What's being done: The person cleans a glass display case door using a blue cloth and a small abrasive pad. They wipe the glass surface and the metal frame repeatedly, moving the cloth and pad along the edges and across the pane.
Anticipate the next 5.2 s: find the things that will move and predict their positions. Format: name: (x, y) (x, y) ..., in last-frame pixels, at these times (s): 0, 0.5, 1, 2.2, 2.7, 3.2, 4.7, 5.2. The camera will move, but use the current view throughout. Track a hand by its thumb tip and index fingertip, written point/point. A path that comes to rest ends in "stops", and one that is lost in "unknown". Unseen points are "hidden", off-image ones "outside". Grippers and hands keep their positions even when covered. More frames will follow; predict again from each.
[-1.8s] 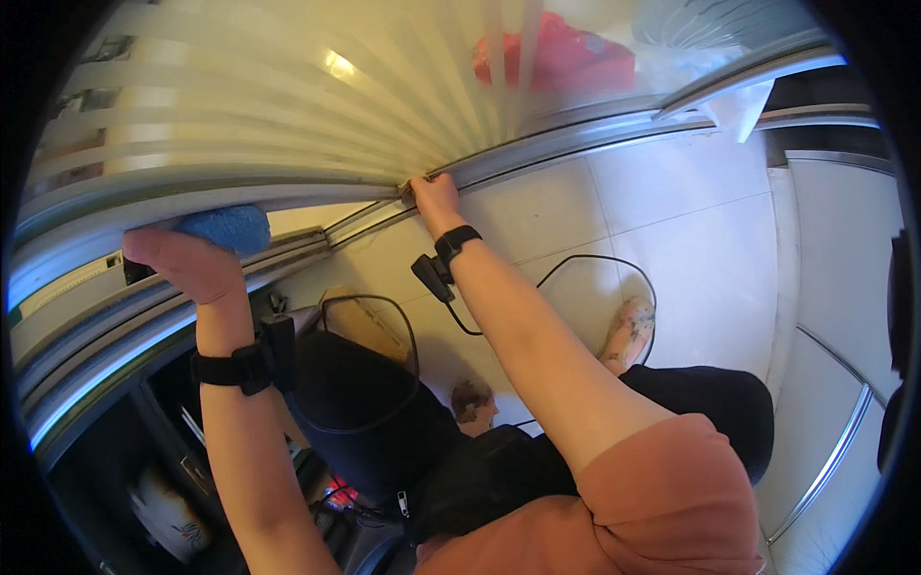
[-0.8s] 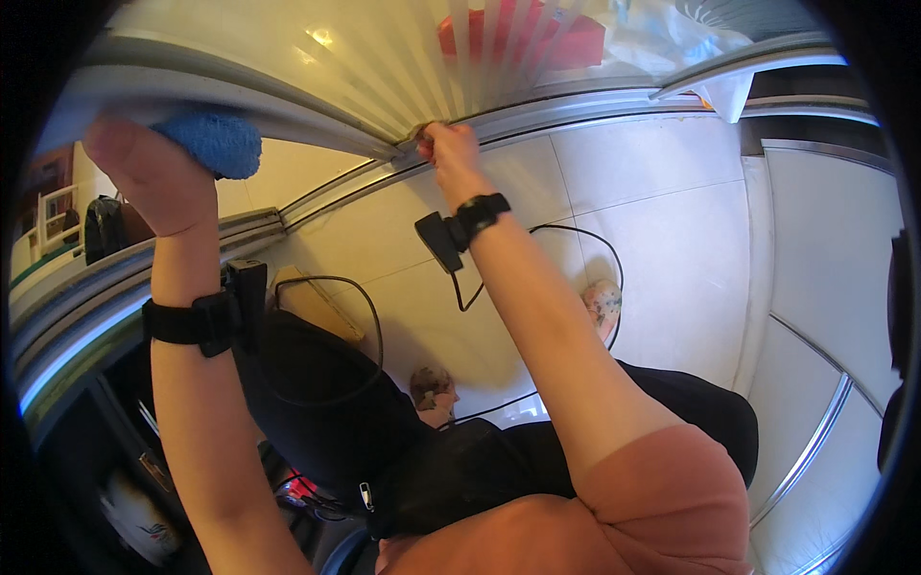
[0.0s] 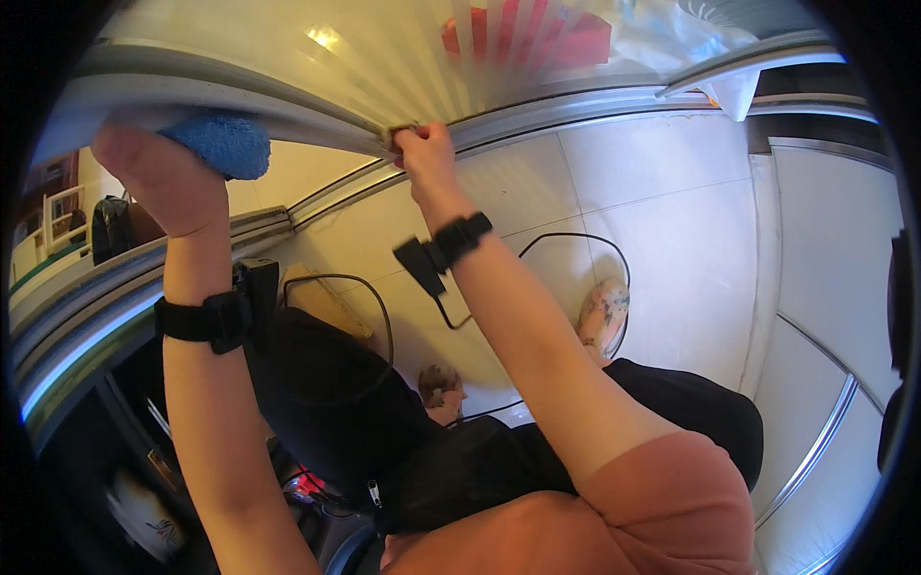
blue cloth: (224, 145) (228, 148) (231, 143) (242, 143) (233, 170) (220, 182) (198, 227) (195, 234)
small grayish abrasive pad: (400, 135) (399, 137) (567, 101) (359, 129) (365, 126) (354, 138) (325, 144) (321, 147)
left hand: (110, 139)/(135, 111) (111, 152)/(141, 121) (122, 140)/(138, 111) (118, 138)/(140, 89) (130, 114)/(145, 95) (121, 144)/(129, 128) (109, 155)/(133, 139) (107, 164)/(130, 145)
right hand: (404, 134)/(415, 133) (394, 143)/(406, 143) (568, 91)/(568, 92) (366, 132)/(389, 132) (363, 121)/(375, 126) (344, 132)/(344, 145) (332, 136)/(321, 152) (317, 139)/(309, 154)

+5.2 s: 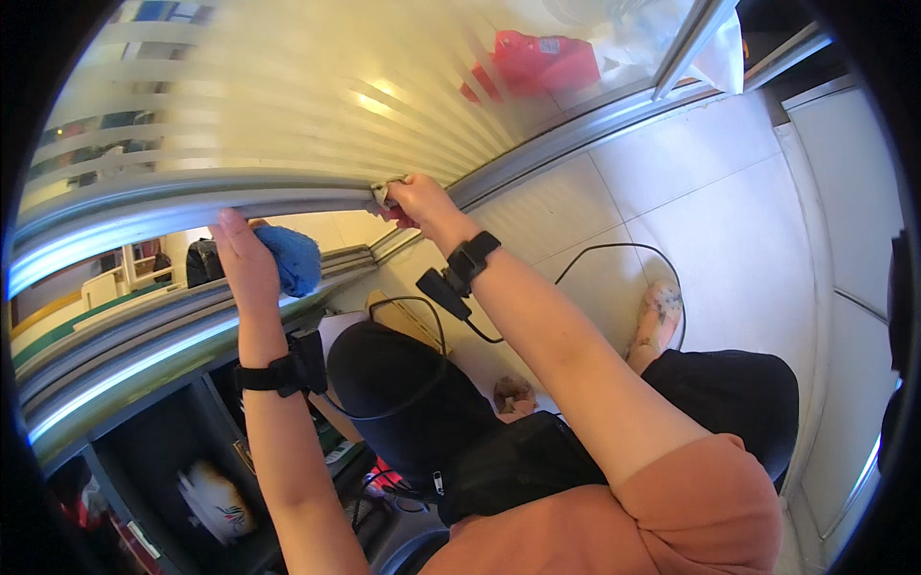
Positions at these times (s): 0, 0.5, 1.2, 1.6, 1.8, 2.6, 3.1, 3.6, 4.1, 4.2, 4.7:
blue cloth: (292, 260) (283, 273) (286, 272) (282, 275) (278, 274) (285, 273) (287, 293) (276, 266) (276, 266) (279, 266) (271, 269)
small grayish abrasive pad: (384, 194) (372, 191) (257, 184) (255, 177) (318, 179) (365, 189) (123, 195) (345, 190) (418, 148) (476, 149) (575, 122)
left hand: (220, 211)/(234, 199) (230, 203)/(241, 196) (251, 194)/(262, 176) (245, 195)/(266, 189) (228, 197)/(263, 189) (263, 206)/(267, 190) (271, 212)/(270, 185) (265, 194)/(266, 187) (265, 197)/(265, 189) (266, 196)/(265, 189) (257, 203)/(253, 193)
right hand: (380, 189)/(375, 200) (357, 181)/(355, 202) (294, 185)/(285, 161) (301, 180)/(280, 159) (334, 184)/(316, 161) (370, 190)/(356, 171) (171, 207)/(150, 188) (376, 201)/(366, 184) (426, 151)/(432, 137) (467, 139)/(478, 135) (584, 119)/(590, 123)

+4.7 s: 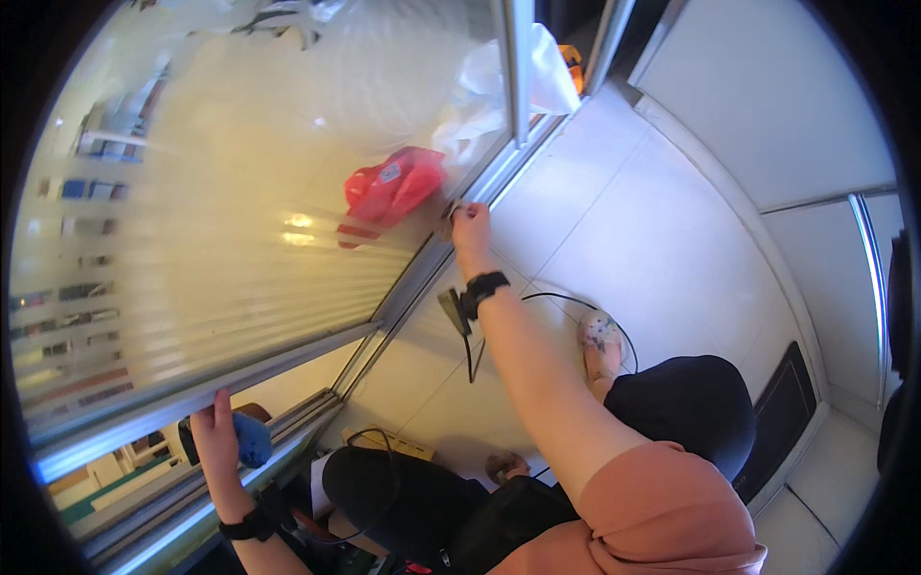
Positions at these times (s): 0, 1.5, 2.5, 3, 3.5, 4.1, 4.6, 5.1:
blue cloth: (250, 440) (241, 472) hidden hidden hidden hidden hidden hidden
small grayish abrasive pad: (452, 214) (504, 196) (599, 145) (464, 93) (531, 96) (595, 106) (525, 171) hidden
white plastic bag: (507, 86) (507, 86) (507, 86) (428, 63) (382, 115) stops
orange plastic bag: (571, 68) (571, 68) (571, 68) (571, 68) (483, 73) (427, 70) stops
left hand: (220, 392)/(215, 383) (203, 433)/(199, 426) (175, 460)/(182, 462) (183, 450)/(195, 471) (185, 453)/(192, 471) (183, 447)/(184, 468) (185, 449)/(182, 468) (183, 467)/(182, 485)
right hand: (458, 208)/(466, 208) (510, 180)/(512, 179) (596, 143)/(598, 133) (469, 95)/(464, 90) (508, 107)/(501, 105) (594, 112)/(595, 106) (536, 176)/(530, 173) (556, 145)/(554, 144)

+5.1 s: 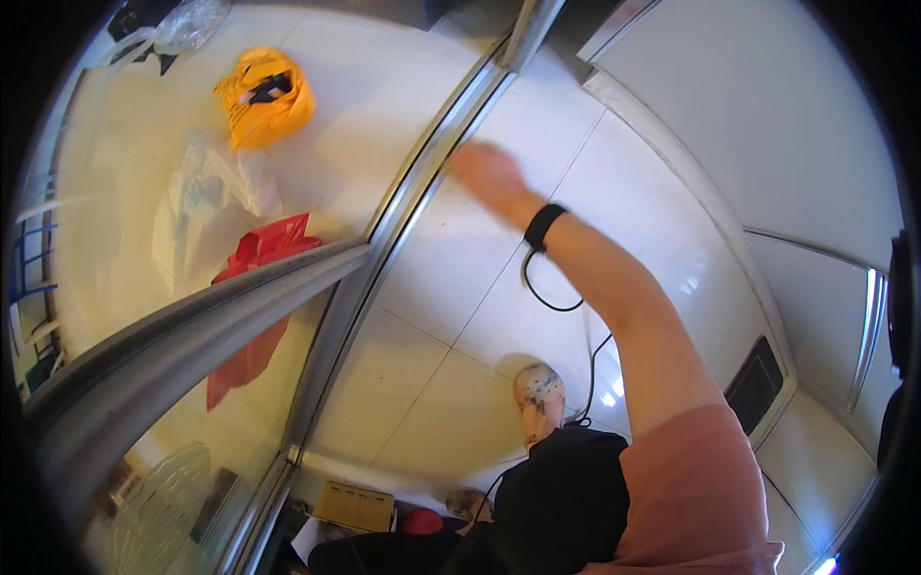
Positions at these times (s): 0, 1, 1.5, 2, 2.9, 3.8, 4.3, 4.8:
small grayish abrasive pad: hidden hidden hidden hidden hidden hidden (484, 151) (339, 372)
frosted glass sliding door: (187, 446) (193, 471) (208, 457) (219, 449) (163, 454) stops
right hand: (465, 154)/(464, 149) (377, 244)/(378, 241) (390, 217)/(396, 211) (461, 108)/(462, 104) (464, 122)/(464, 119) (368, 350)/(368, 345) (478, 161)/(476, 153) (368, 379)/(364, 374)

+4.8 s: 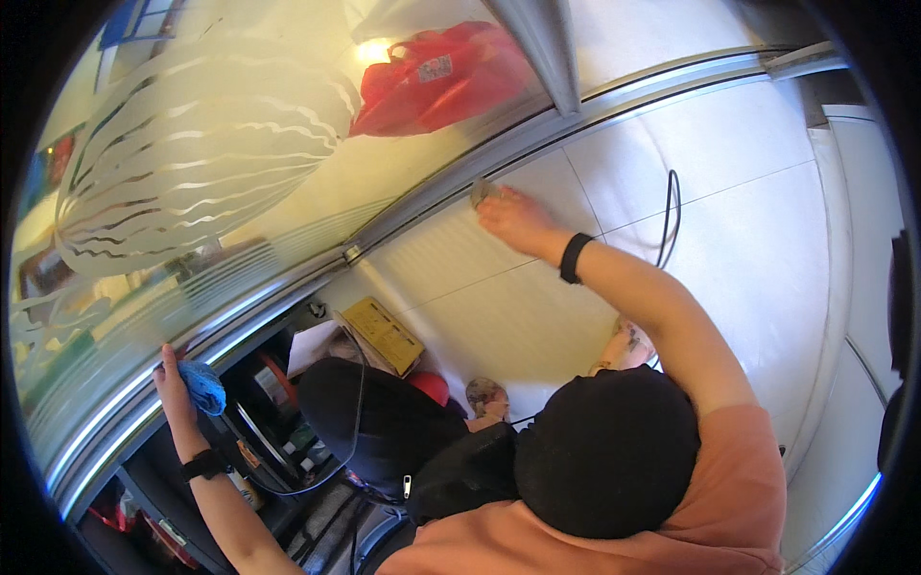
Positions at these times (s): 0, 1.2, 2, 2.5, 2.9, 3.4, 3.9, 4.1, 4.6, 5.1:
blue cloth: (203, 387) hidden hidden hidden hidden (252, 422) (104, 376) (165, 449) (370, 329) (392, 344)
small grayish abrasive pad: (482, 191) (765, 92) (782, 96) (752, 97) (757, 108) stops
frosted glass sliding door: (230, 158) (230, 158) (230, 158) (230, 158) (230, 158) (128, 50) (148, 55) stops
left hand: (163, 346)/(178, 352) (166, 348)/(174, 354) (170, 362)/(179, 353) (174, 357)/(181, 353) (182, 318)/(186, 311) (214, 387)/(215, 370) (155, 383)/(148, 326) (215, 413)/(195, 350) (320, 291)/(381, 265) (341, 310)/(388, 304)
right hand: (497, 218)/(495, 213) (762, 107)/(761, 96) (765, 104)/(765, 92) (745, 108)/(747, 97) (777, 87)/(773, 76) (486, 295)/(436, 143) unknown

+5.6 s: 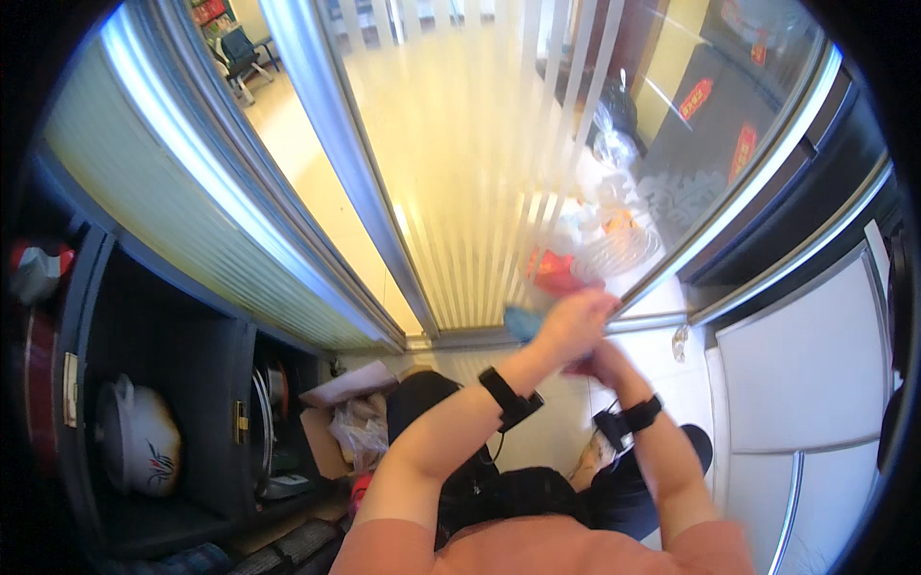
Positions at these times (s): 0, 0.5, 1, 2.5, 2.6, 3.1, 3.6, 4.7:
blue cloth: (530, 325) (782, 201) hidden (737, 196) (721, 193) (639, 217) (706, 235) (637, 275)
left hand: (604, 311)/(610, 302) (409, 247)/(368, 203) (322, 158)/(357, 147) (317, 147)/(358, 137) (324, 145)/(361, 135) (348, 137)/(372, 127) (386, 127)/(396, 121) (445, 106)/(415, 92)
right hand: (576, 337)/(565, 333) (809, 177)/(783, 135) unknown

